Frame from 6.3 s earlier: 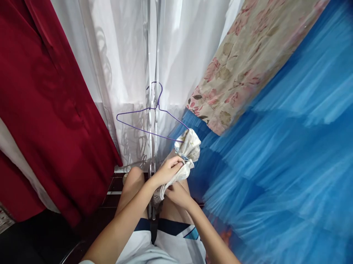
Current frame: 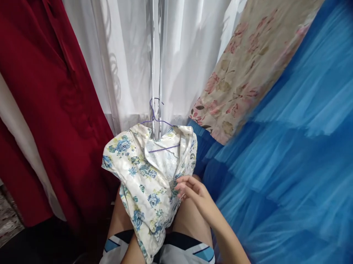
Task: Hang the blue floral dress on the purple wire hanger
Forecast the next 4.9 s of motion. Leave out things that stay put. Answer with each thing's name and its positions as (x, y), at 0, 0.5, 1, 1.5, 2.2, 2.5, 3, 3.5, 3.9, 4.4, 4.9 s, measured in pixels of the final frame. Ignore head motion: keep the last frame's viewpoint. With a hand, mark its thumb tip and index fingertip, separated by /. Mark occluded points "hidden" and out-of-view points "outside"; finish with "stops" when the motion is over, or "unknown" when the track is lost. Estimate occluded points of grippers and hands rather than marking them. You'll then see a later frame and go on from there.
white dress with blue floral print: hidden (147, 183) (146, 177) (148, 170) (149, 167) (153, 171) (154, 165) (151, 164) (153, 198) (171, 229) (177, 176)
right hand: (181, 183)/(177, 183) (164, 195)/(167, 201) (166, 194)/(167, 201) (153, 205)/(154, 215) (153, 131)/(154, 137) (156, 140)/(158, 146) (153, 142)/(158, 147) (146, 175)/(150, 179) (167, 192)/(172, 198) (179, 201)/(173, 206) (197, 133)/(199, 137)

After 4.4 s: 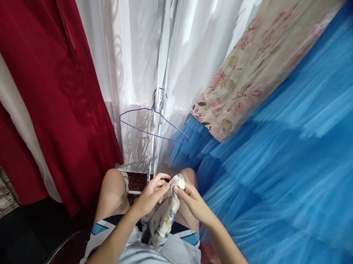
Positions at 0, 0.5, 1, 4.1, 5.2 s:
white dress with blue floral print: (165, 213) (175, 167) (152, 161) (148, 154) (156, 161)
purple wire hanger: (154, 123) (154, 123) (154, 123) (160, 116) (162, 123)
left hand: (171, 187)/(173, 183) (152, 172)/(147, 178) (121, 150)/(123, 145) (146, 173)/(149, 163) (153, 188)/(154, 180)
right hand: (175, 189)/(169, 193) (198, 127)/(199, 132) (165, 121)/(167, 129) (177, 140)/(173, 125) (189, 136)/(194, 128)

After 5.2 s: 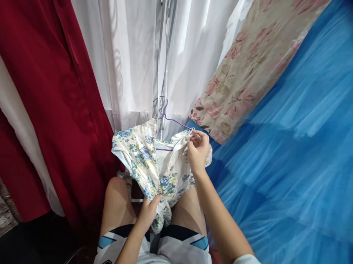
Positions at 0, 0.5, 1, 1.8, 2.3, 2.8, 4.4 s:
white dress with blue floral print: (160, 167) (158, 166) (161, 164) (159, 160) (164, 165) (162, 164) (187, 173)
right hand: (190, 141)/(195, 133) (168, 168)/(172, 168) (172, 189)/(173, 202) (172, 153)/(171, 158) (172, 130)/(169, 135) (169, 134)/(168, 139) (173, 202)/(172, 200)

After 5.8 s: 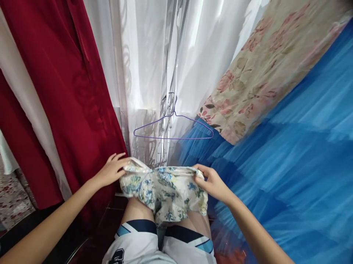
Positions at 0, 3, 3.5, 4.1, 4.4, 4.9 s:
white dress with blue floral print: (164, 191) hidden hidden (150, 167) (154, 164) (162, 162)
purple wire hanger: (174, 126) hidden hidden (165, 129) stops
right hand: (195, 180)/(190, 176) (253, 227)/(221, 185) (202, 193)/(188, 192) (163, 181)/(167, 193) (170, 186)/(174, 199) (168, 170)/(167, 179)

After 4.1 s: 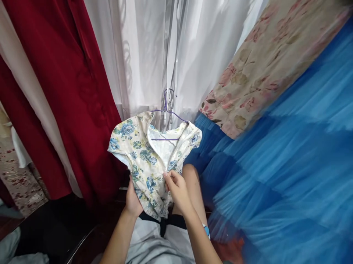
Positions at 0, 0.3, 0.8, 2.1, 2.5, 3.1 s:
white dress with blue floral print: (152, 161) (156, 159) (163, 157) (165, 155) (159, 154) (158, 184)
left hand: (132, 177)/(150, 172) (148, 183)/(136, 173) (167, 186)/(168, 188) (159, 116)/(161, 118) (122, 129)/(123, 130) (177, 149)/(177, 150)
right hand: (164, 174)/(168, 185) (171, 179)/(175, 191) (169, 163)/(168, 172) (165, 132)/(167, 140) (162, 152)/(166, 159) (170, 164)/(169, 166)

